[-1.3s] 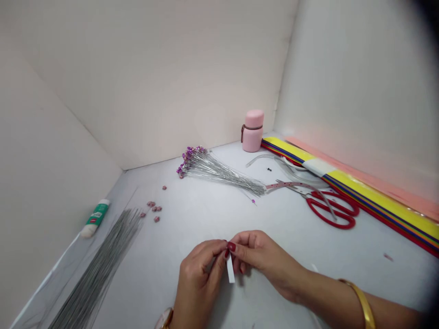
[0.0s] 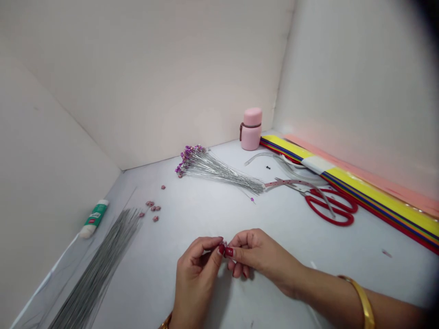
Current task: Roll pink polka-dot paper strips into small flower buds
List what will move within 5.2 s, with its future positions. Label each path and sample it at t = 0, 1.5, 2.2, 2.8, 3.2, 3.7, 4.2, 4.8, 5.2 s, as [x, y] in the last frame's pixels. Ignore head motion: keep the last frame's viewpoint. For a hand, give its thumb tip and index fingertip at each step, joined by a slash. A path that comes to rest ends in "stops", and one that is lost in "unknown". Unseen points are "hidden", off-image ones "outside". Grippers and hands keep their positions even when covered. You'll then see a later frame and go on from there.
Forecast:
right hand: [226, 249]/[229, 259] [226, 249]/[227, 260] [227, 252]/[230, 258] [227, 253]/[231, 262] [231, 251]/[231, 262] [231, 254]/[226, 254] [231, 247]/[232, 253] [230, 250]/[227, 251] [230, 246]/[229, 248]

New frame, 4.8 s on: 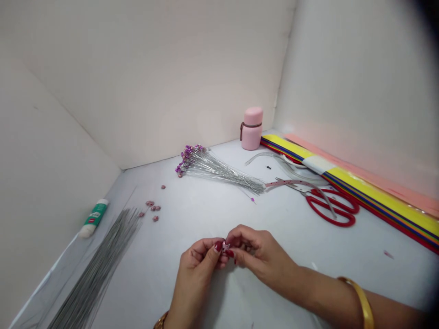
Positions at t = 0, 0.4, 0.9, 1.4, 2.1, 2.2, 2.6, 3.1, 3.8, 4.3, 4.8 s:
left hand: [224, 244]/[228, 247] [223, 242]/[227, 244] [223, 245]/[226, 244] [225, 246]/[230, 250] [228, 256]/[234, 248] [227, 254]/[234, 246] [226, 249]/[231, 239] [221, 243]/[227, 244] [222, 243]/[227, 250] [223, 245]/[227, 242] [224, 253]/[228, 243]
right hand: [230, 251]/[227, 252] [230, 247]/[230, 248] [229, 245]/[232, 247] [229, 251]/[230, 246] [229, 240]/[232, 252] [229, 241]/[232, 252] [227, 246]/[232, 257] [228, 249]/[229, 259] [227, 252]/[225, 262] [229, 248]/[222, 248] [228, 248]/[225, 250]

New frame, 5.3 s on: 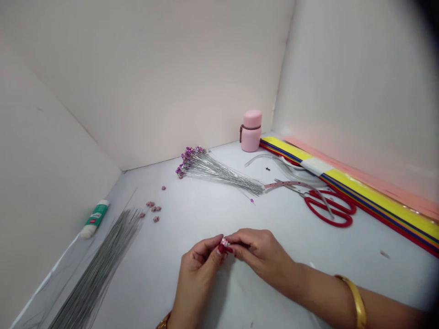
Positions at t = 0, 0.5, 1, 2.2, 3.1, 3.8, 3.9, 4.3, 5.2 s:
left hand: [224, 245]/[226, 239] [221, 247]/[225, 242] [220, 253]/[228, 244] [220, 254]/[222, 259] [222, 251]/[230, 248] [226, 255]/[230, 244] [225, 256]/[228, 244] stops

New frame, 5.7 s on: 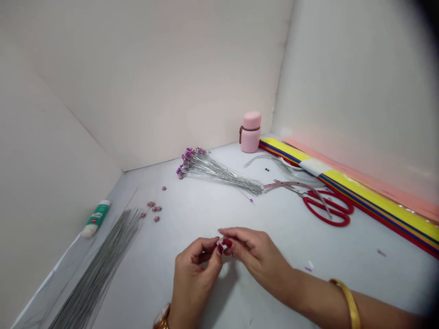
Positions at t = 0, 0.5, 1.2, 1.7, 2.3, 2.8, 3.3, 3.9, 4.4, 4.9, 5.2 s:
left hand: [222, 250]/[225, 245] [222, 249]/[227, 234] [222, 251]/[226, 244] [222, 252]/[225, 248] [221, 247]/[225, 240] [223, 249]/[228, 237] [220, 253]/[227, 240] [219, 249]/[227, 239] [221, 249]/[228, 244] [223, 253]/[225, 251] [223, 248]/[225, 251]
right hand: [229, 241]/[218, 236] [228, 238]/[221, 239] [229, 242]/[224, 250] [231, 245]/[220, 247] [227, 238]/[223, 247] [228, 242]/[225, 243] [229, 244]/[222, 245] [231, 243]/[224, 243] [231, 243]/[224, 245] [232, 246]/[224, 248] [231, 245]/[221, 247]

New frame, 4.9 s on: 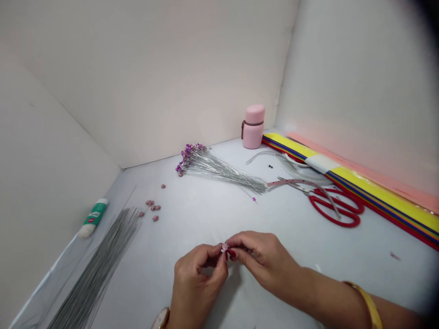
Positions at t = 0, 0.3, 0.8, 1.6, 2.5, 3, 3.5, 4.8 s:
left hand: [224, 257]/[227, 255] [225, 252]/[226, 254] [224, 249]/[227, 243] [223, 253]/[227, 250] [222, 249]/[226, 243] [223, 256]/[227, 253] [222, 249]/[228, 242] [221, 254]/[227, 251]
right hand: [235, 250]/[225, 252] [233, 249]/[223, 251] [231, 245]/[221, 247] [232, 244]/[222, 247] [233, 244]/[225, 245] [234, 248]/[223, 250] [231, 244]/[220, 239] [233, 248]/[222, 252]

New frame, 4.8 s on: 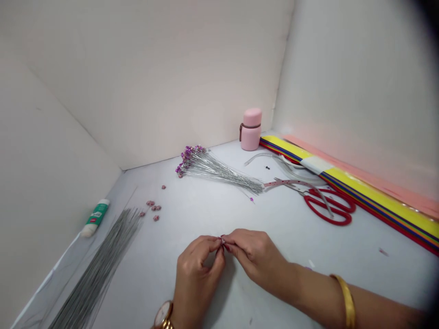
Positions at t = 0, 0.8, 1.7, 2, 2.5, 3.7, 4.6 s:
pink polka-dot paper bud: [222, 239] [223, 242] [153, 220] stops
bunch of pink polka-dot paper strips: [298, 182] [298, 182] [298, 182] [298, 182] [320, 193] [272, 225] [261, 253]
left hand: [220, 251]/[225, 249] [219, 249]/[225, 246] [181, 226]/[185, 224] [185, 229]/[187, 222] [195, 235]/[198, 229] [232, 200]/[238, 198] [221, 222]/[221, 215]
right hand: [231, 245]/[221, 249] [232, 244]/[222, 245] [229, 244]/[221, 246] [248, 213]/[239, 212] [274, 188]/[272, 192] [252, 199]/[249, 204] [237, 225]/[236, 232]

